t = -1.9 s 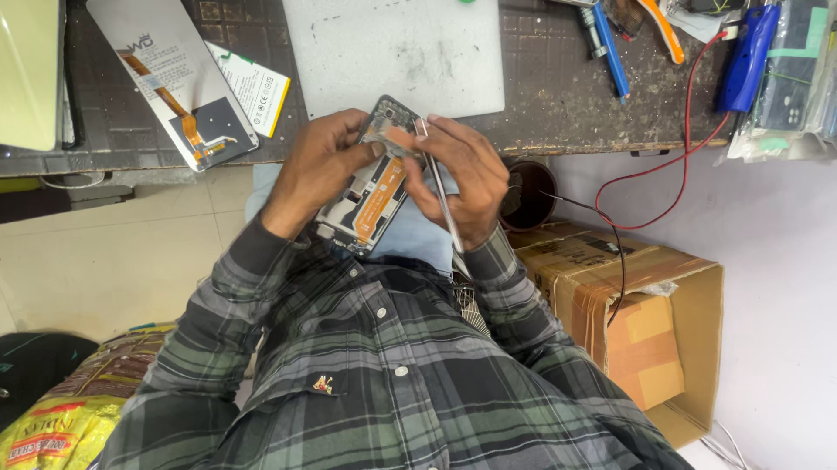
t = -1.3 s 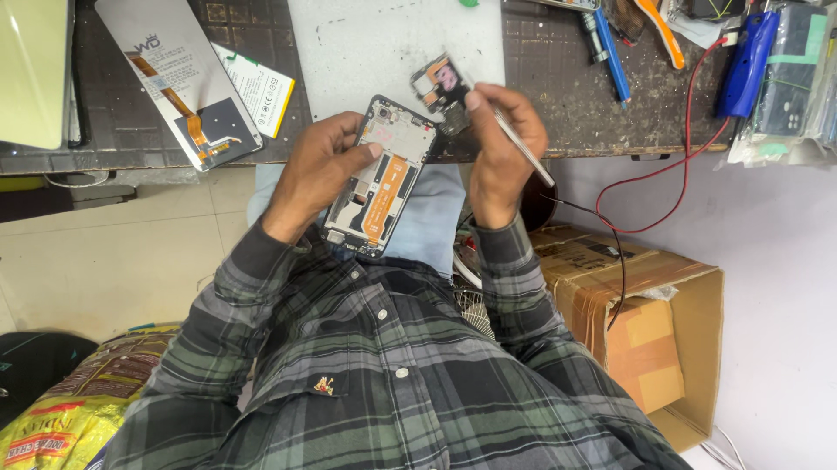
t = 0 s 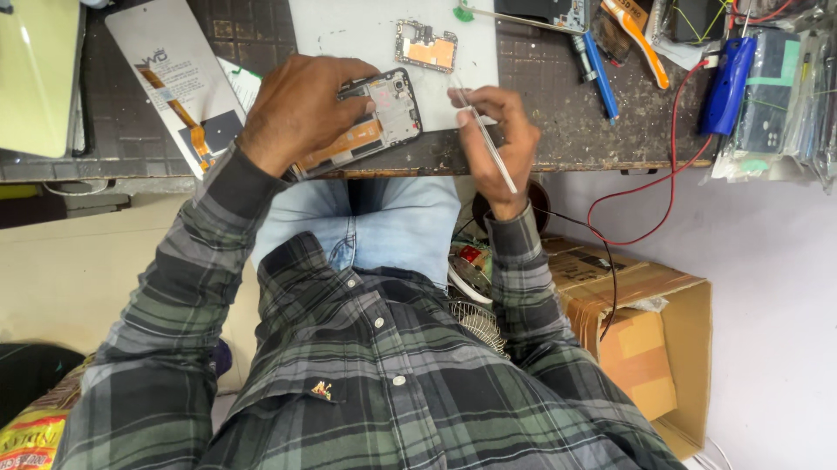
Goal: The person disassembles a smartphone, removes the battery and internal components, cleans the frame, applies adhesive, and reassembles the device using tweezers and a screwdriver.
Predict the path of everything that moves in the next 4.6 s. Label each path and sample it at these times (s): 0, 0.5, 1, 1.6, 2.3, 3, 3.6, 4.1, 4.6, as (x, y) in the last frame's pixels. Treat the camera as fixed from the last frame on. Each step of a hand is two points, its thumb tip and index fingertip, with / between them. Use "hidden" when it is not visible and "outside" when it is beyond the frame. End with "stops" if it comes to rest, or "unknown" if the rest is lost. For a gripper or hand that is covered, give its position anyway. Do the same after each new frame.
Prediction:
phone chassis with orange flex cable: (351, 124) (348, 118) (339, 106) stops
metal tweezers: (487, 137) (471, 146) (466, 155) (463, 157) (502, 144) (436, 133) (450, 124) (428, 131) (428, 122)
left hand: (371, 103)/(374, 77) (384, 177)/(370, 74) (362, 153)/(383, 86) (342, 150)/(384, 93) (349, 164)/(384, 102) (341, 149)/(384, 101) (346, 153)/(388, 99) stops
right hand: (465, 110)/(470, 89) (446, 127)/(455, 113) (436, 139)/(444, 126) (427, 139)/(436, 131) (494, 118)/(475, 135) (401, 139)/(410, 118) (407, 135)/(416, 118) (403, 139)/(407, 113) (402, 140)/(408, 126)

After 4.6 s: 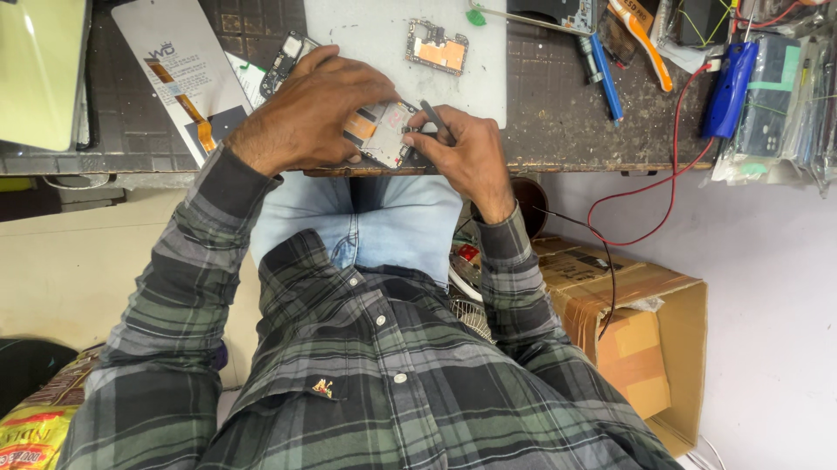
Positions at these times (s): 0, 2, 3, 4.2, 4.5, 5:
phone chassis with orange flex cable: (345, 103) (363, 100) (354, 102) (282, 59) (207, 53) (185, 57)
small motherboard with copper shield: (437, 47) (437, 47) (433, 48) outside stops
metal tweezers: (435, 121) hidden hidden (549, 33) (526, 58) (491, 88)
left hand: (349, 154)/(391, 98) (383, 145)/(390, 54) (374, 142)/(382, 63) (325, 93)/(287, 18) (265, 78)/(200, 25) (251, 84)/(161, 11)
right hand: (409, 138)/(415, 125) outside (445, 76)/(463, 33) (526, 29)/(544, 6) (507, 57)/(518, 29) (472, 86)/(476, 59)

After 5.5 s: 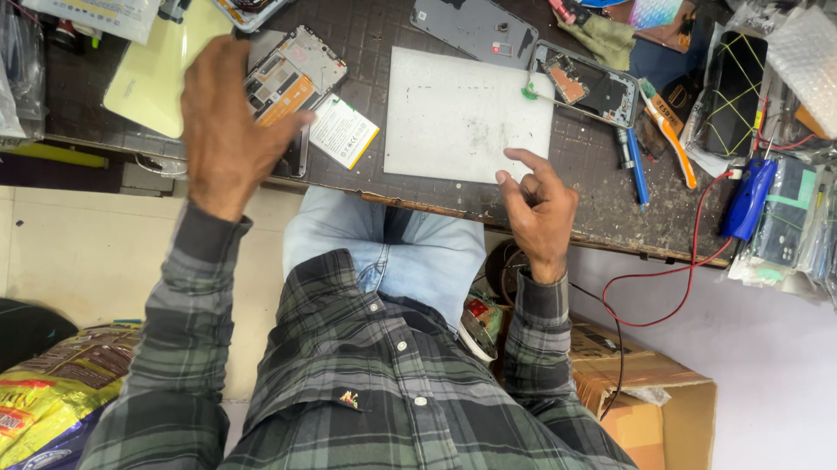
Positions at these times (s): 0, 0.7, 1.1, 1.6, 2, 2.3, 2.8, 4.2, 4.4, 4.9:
pale yellow phone back cover: (160, 70) (160, 70) (156, 70) (132, 60) (149, 62) (159, 70) (126, 52) (147, 125) (164, 154) (306, 171)
bare silver phone frame with black rim: hidden hidden hidden hidden hidden hidden hidden (197, 97) (202, 141) (371, 162)
left hand: (300, 120)/(237, 51) (201, 113)/(109, 62) (166, 128)/(100, 84) (190, 125)/(153, 125) (180, 153)/(165, 141) (158, 152)/(150, 154) (110, 119)/(90, 112) (157, 169)/(127, 98) (151, 196)/(175, 135) (283, 176)/(334, 164)
right hand: (504, 174)/(510, 152) (496, 186)/(500, 166) (494, 187)/(497, 166) (488, 189)/(491, 170) (484, 189)/(485, 170) (486, 189)/(487, 170) (489, 186)/(491, 168) (482, 194)/(485, 175) (452, 197)/(454, 171) (427, 164)/(424, 184)

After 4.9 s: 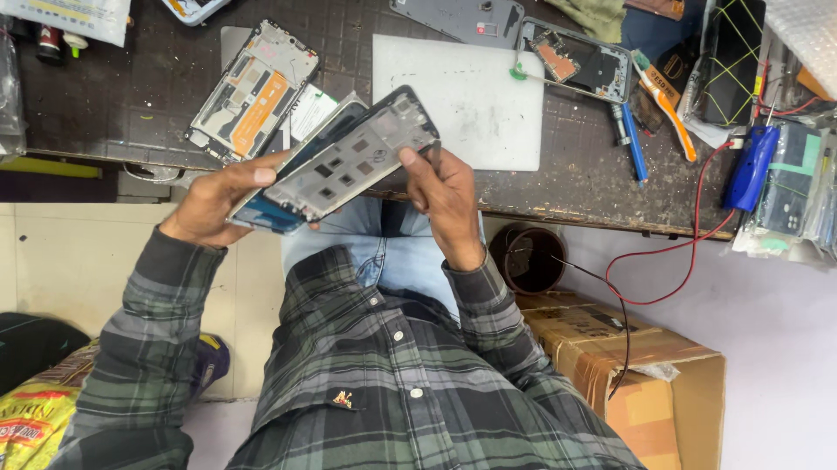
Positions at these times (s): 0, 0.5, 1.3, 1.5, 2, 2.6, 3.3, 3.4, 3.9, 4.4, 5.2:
metal tweezers: hidden hidden hidden hidden (561, 202) (539, 218) (527, 190) stops
pale yellow phone back cover: (290, 170) (153, 70) (105, 127) (100, 110) (108, 93) (137, 123) stops
bare silver phone frame with black rim: (356, 157) (450, 124) (448, 130) (448, 130) (448, 130) (448, 130) (446, 123) stops
left hand: (266, 177)/(320, 161) (174, 138)/(128, 88) (121, 198)/(75, 159) (121, 182)/(73, 143) (132, 159)/(82, 112) (387, 159)/(381, 121) (442, 163)/(461, 144) stops
right hand: (413, 155)/(412, 175) (496, 143)/(483, 163) (486, 155)/(472, 177) (487, 155)/(473, 177) (603, 178)/(555, 190) (526, 204)/(534, 199) (512, 173)/(524, 159) (513, 173)/(526, 161) (512, 171)/(522, 160) stops

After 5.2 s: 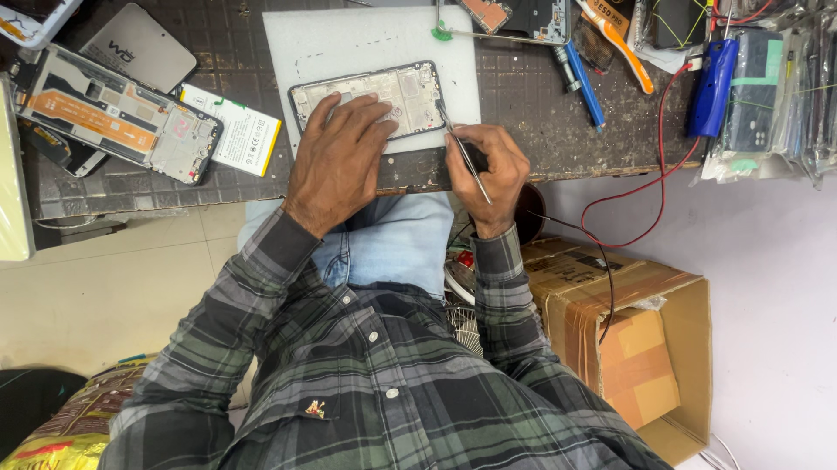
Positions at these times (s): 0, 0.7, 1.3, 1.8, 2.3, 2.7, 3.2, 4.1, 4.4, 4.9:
metal tweezers: (467, 159) (468, 159) (479, 154) (481, 150) (482, 148) (488, 146) stops
right hand: (449, 137)/(459, 129) (450, 139)/(457, 133) (457, 132)/(468, 125) stops

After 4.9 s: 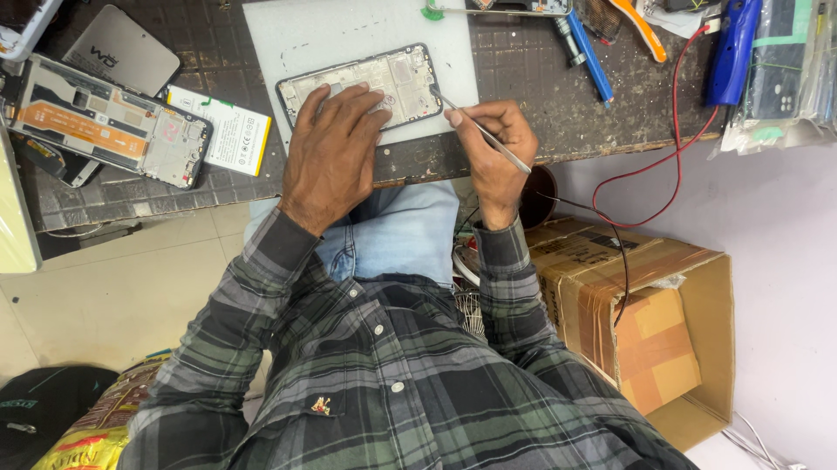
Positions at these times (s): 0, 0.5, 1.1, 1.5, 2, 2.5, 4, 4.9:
metal tweezers: (487, 133) (479, 135) (480, 135) (476, 139) (475, 142) (473, 144) (475, 142) (480, 137)
left hand: (375, 138)/(385, 114) (377, 137)/(386, 115) (375, 136)/(385, 114) (374, 137)/(384, 115) (375, 137)/(385, 115) (375, 137)/(385, 115) (381, 132)/(386, 108) (426, 95)/(422, 87)

